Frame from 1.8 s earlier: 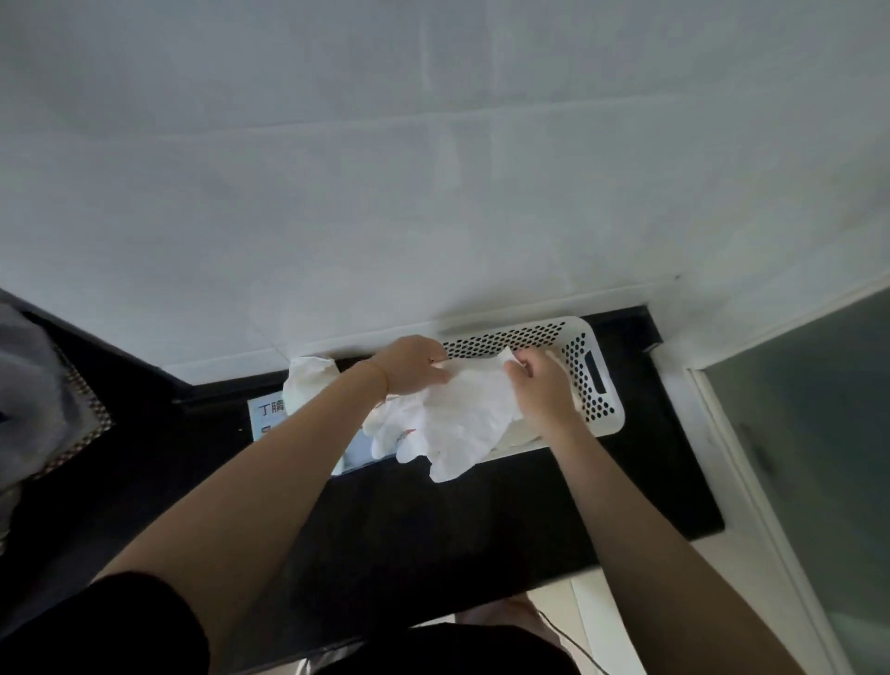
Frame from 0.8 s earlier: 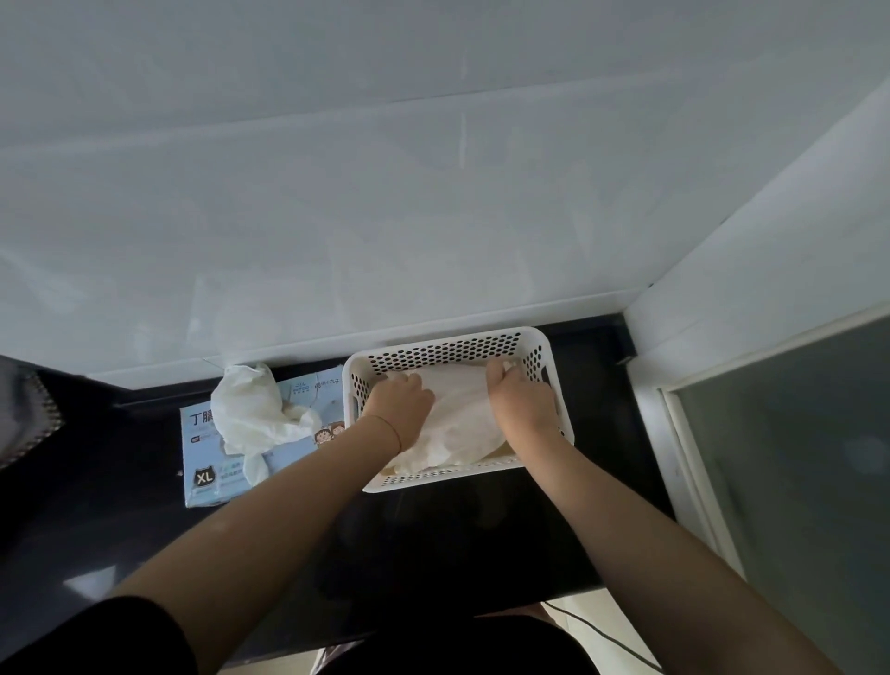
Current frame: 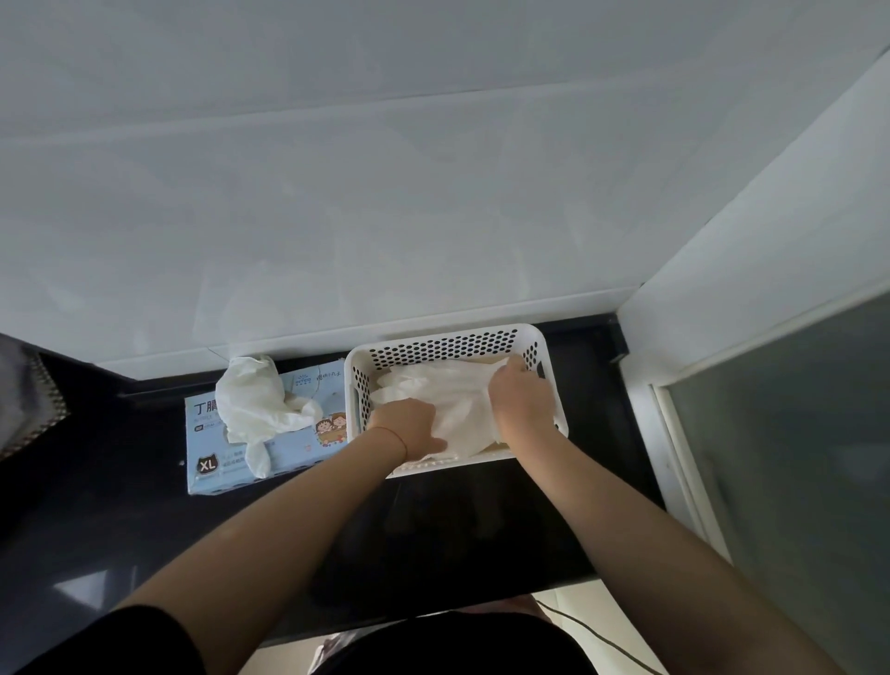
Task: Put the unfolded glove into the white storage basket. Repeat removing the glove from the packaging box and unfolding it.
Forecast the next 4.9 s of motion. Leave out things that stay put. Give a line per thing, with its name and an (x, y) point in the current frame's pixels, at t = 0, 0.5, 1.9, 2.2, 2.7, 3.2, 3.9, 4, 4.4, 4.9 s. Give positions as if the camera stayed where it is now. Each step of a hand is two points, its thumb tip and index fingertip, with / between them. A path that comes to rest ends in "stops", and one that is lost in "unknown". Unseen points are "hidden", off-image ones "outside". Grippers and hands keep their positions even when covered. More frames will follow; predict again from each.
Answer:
white disposable glove: (253, 397) (253, 397) (253, 397) (253, 397) (268, 399) (253, 384) (262, 386) (265, 386) (294, 403) (337, 353)
left hand: (445, 439)/(423, 425) (447, 440)/(428, 437) (422, 378)/(418, 379) (302, 384)/(303, 362) (230, 386)/(234, 399) (225, 375)/(202, 366) (181, 369)/(232, 362) (181, 368)/(212, 358) (237, 408)/(234, 398) (250, 366)/(225, 380)
right hand: (517, 388)/(518, 364) (482, 410)/(476, 377) (463, 368)/(458, 355) (347, 376)/(348, 366) (290, 401)/(292, 401) (201, 337)/(219, 333) (245, 353)/(238, 330) (204, 373)/(246, 313) (234, 353)/(260, 356) (331, 292)/(333, 298)

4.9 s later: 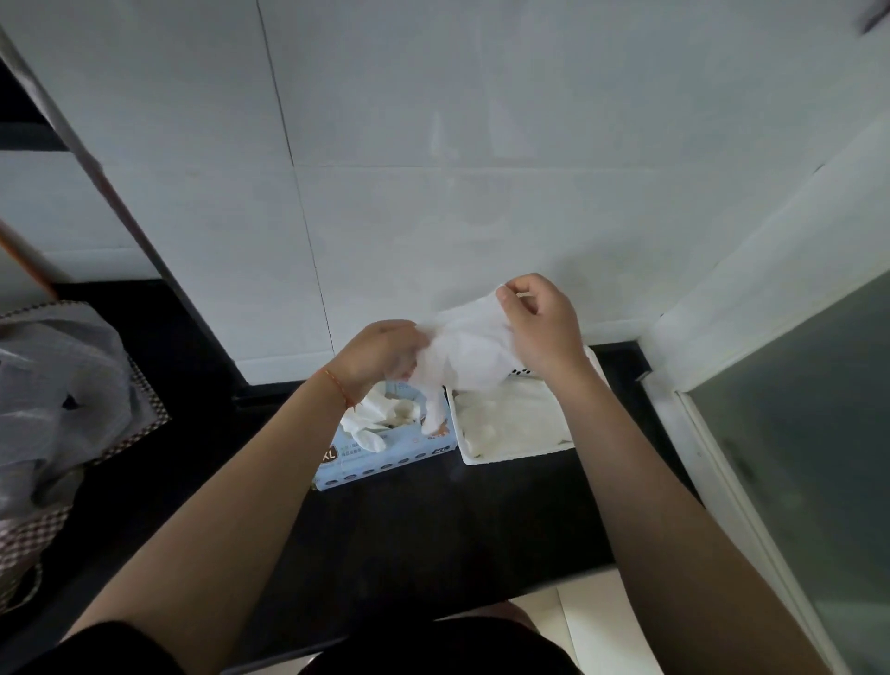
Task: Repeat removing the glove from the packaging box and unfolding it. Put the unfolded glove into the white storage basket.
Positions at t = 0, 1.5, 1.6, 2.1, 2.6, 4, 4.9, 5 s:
white disposable glove: (467, 348) (513, 418) (512, 417) (521, 415) stops
white disposable glove: (375, 413) (375, 413) (375, 413) (355, 402) (373, 390) (423, 379) (450, 369) (456, 350)
left hand: (432, 343)/(416, 353) (484, 411)/(488, 394) (480, 410)/(484, 399) (414, 383)/(409, 373) (364, 360)/(369, 366) (442, 331)/(430, 340) (440, 365)/(420, 376) (440, 364)/(417, 380)
right hand: (505, 288)/(503, 293) (566, 392)/(564, 371) (563, 395)/(563, 372) (483, 392)/(483, 386) (430, 369)/(429, 378) (456, 331)/(455, 327) (471, 309)/(497, 323) (480, 301)/(507, 317)

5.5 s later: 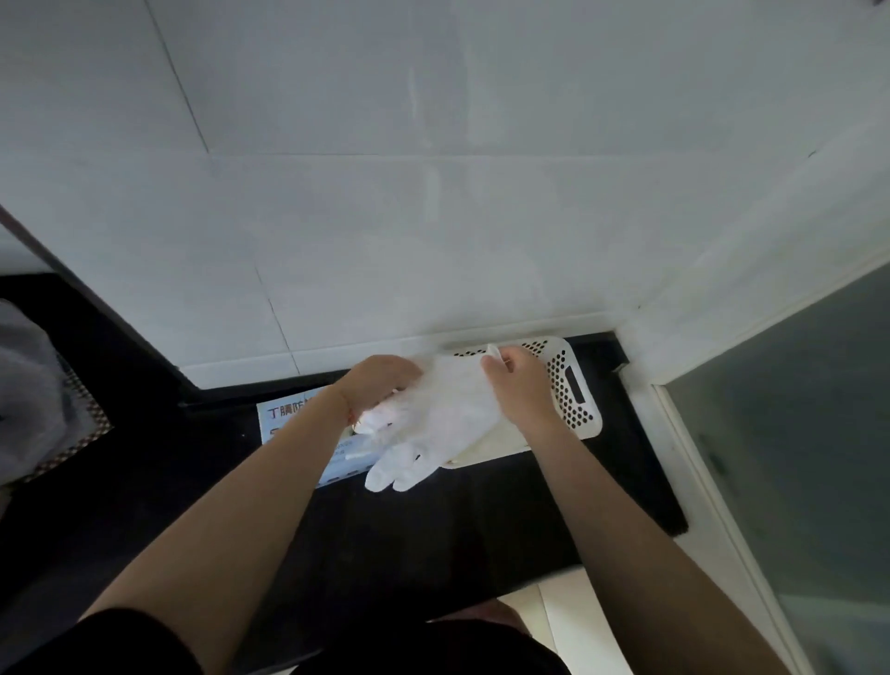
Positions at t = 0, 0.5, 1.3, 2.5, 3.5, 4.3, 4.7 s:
white disposable glove: (434, 415) (505, 399) (520, 392) (479, 424) stops
white disposable glove: hidden hidden hidden (320, 426) (357, 389) (337, 412) (369, 396)
left hand: (416, 379)/(411, 385) (471, 367)/(469, 373) (462, 373)/(468, 364) (348, 451)/(305, 388) (357, 418)/(323, 356) (315, 379)/(319, 386) (300, 408)/(296, 369)
right hand: (490, 357)/(501, 375) (540, 379)/(538, 378) (537, 391)/(529, 365) (327, 422)/(313, 417) (372, 344)/(385, 364) (357, 400)/(364, 400) (400, 370)/(398, 386)

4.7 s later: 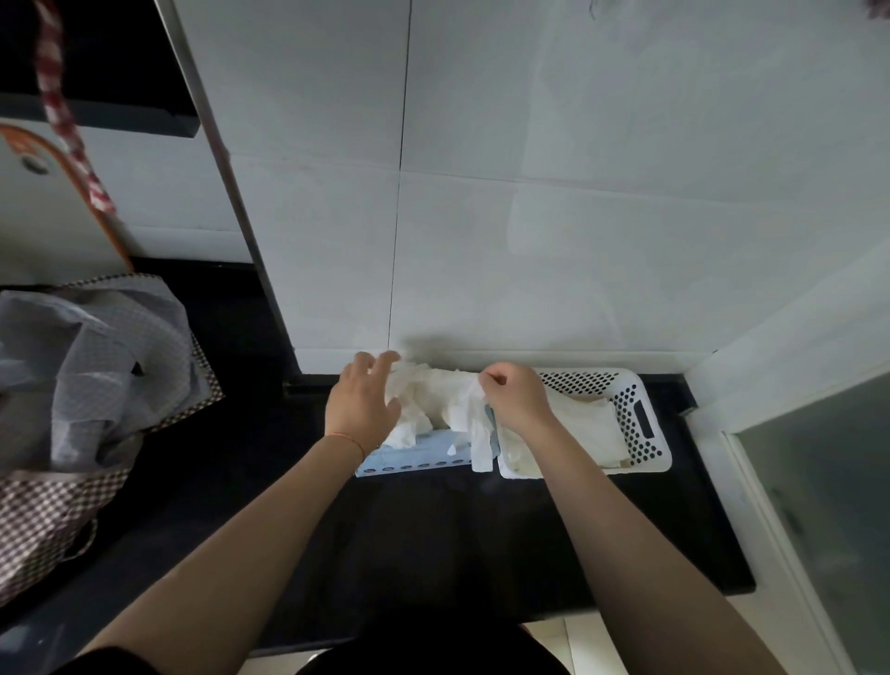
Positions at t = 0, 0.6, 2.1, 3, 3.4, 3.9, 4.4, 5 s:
white disposable glove: (456, 397) (475, 349) (602, 400) (643, 404) (657, 403) (648, 406) (632, 436) (632, 436)
white disposable glove: hidden (462, 405) (462, 405) (462, 405) (462, 405) (462, 405) (480, 418) (507, 386)
left hand: (392, 399)/(392, 364) (441, 354)/(438, 351) (530, 401)/(525, 401) (555, 392)/(547, 395) (542, 420)/(553, 402) (565, 439)/(552, 398) (476, 401)/(474, 387) (505, 343)/(504, 344)
right hand: (487, 377)/(483, 391) (509, 306)/(507, 311) (588, 330)/(587, 342) (614, 404)/(609, 406) (611, 407)/(602, 408) (613, 420)/(609, 399) (525, 398)/(527, 409) (541, 367)/(532, 359)

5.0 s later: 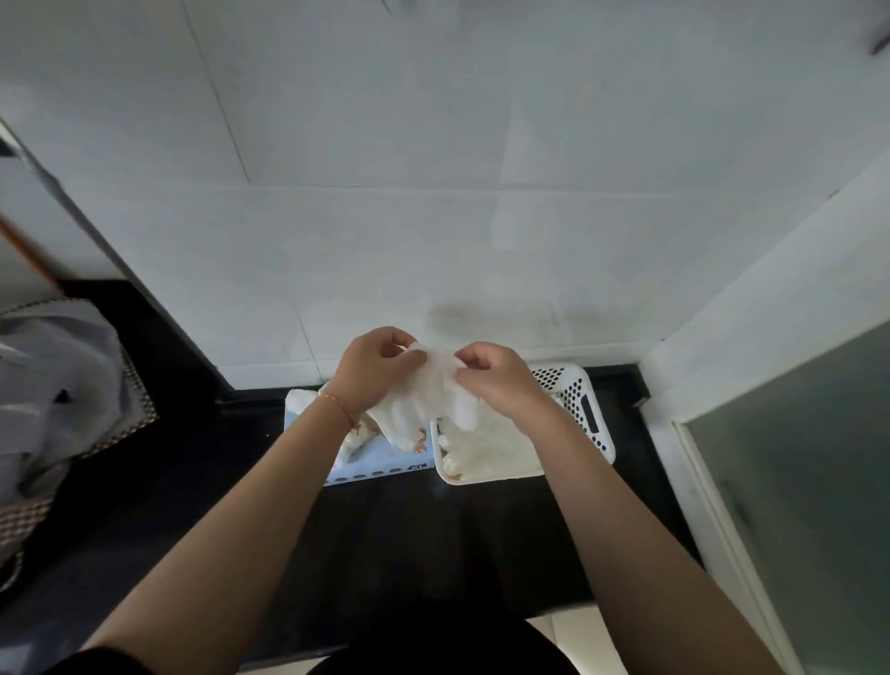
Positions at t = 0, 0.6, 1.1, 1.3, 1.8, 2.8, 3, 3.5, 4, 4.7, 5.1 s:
white disposable glove: (423, 394) (468, 379) (501, 385) (538, 407) (516, 391) (501, 418) (519, 415) (538, 412) (540, 418) (538, 424) (468, 459)
white disposable glove: (306, 406) (306, 406) (306, 406) (306, 406) (306, 406) (306, 406) (306, 406) (306, 406) (306, 406) (306, 406) (352, 406)
left hand: (418, 350)/(417, 352) (444, 356)/(448, 333) (453, 359)/(449, 375) (502, 369)/(504, 353) (487, 374)/(485, 379) (484, 388)/(480, 386) (479, 388)/(484, 392) (463, 398)/(472, 391) (486, 428)/(465, 424) (485, 426)/(480, 404) (353, 406)/(323, 392)
right hand: (458, 373)/(450, 365) (441, 415)/(469, 352) (530, 354)/(519, 350) (512, 354)/(511, 347) (524, 333)/(524, 347) (535, 414)/(521, 410) (554, 423)/(534, 409) (568, 425)/(555, 410) (540, 432)/(533, 421) (526, 416)/(530, 400) (418, 415)/(415, 422)

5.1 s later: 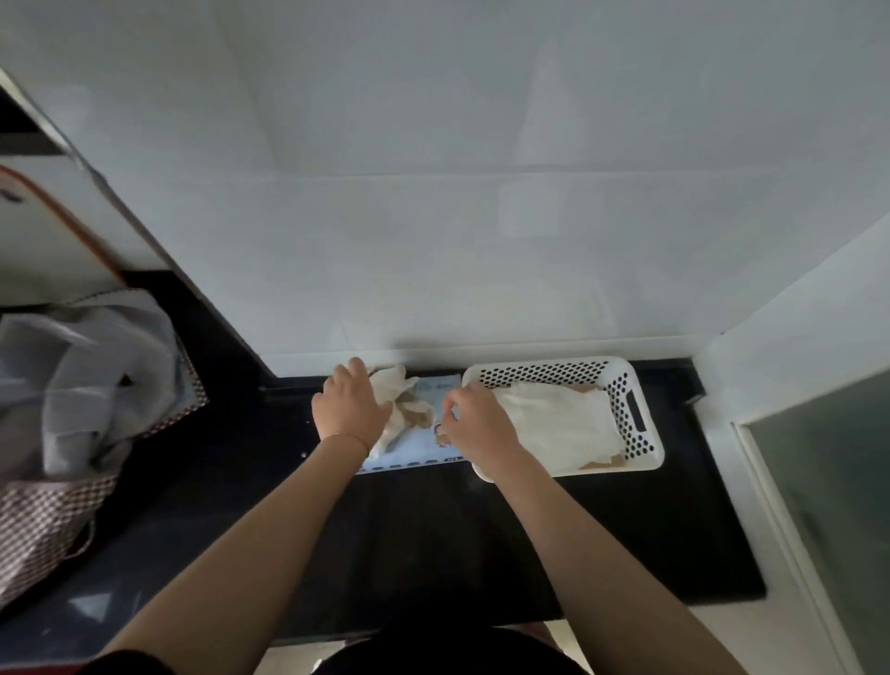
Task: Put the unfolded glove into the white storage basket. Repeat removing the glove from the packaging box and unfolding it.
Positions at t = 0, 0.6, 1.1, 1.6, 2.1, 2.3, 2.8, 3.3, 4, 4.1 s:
white disposable glove: (387, 397) (381, 399) (400, 360) (431, 389) (414, 388) (451, 384) (476, 405) (468, 398) (501, 437) (507, 436)
left hand: (387, 397)/(358, 383) (383, 355)/(372, 369) (362, 314)/(362, 335) (390, 350)/(388, 333) (400, 352)/(390, 379) (440, 368)/(441, 345) (453, 378)/(450, 386) (445, 363)/(422, 378) (486, 382)/(489, 392) (495, 380)/(496, 390)
right hand: (452, 409)/(449, 415) (415, 385)/(409, 374) (419, 375)/(426, 379) (421, 345)/(423, 360) (476, 340)/(470, 338) (463, 334)/(461, 336) (494, 316)/(497, 323) (513, 349)/(508, 357) (552, 391)/(550, 398) (564, 391)/(561, 395)

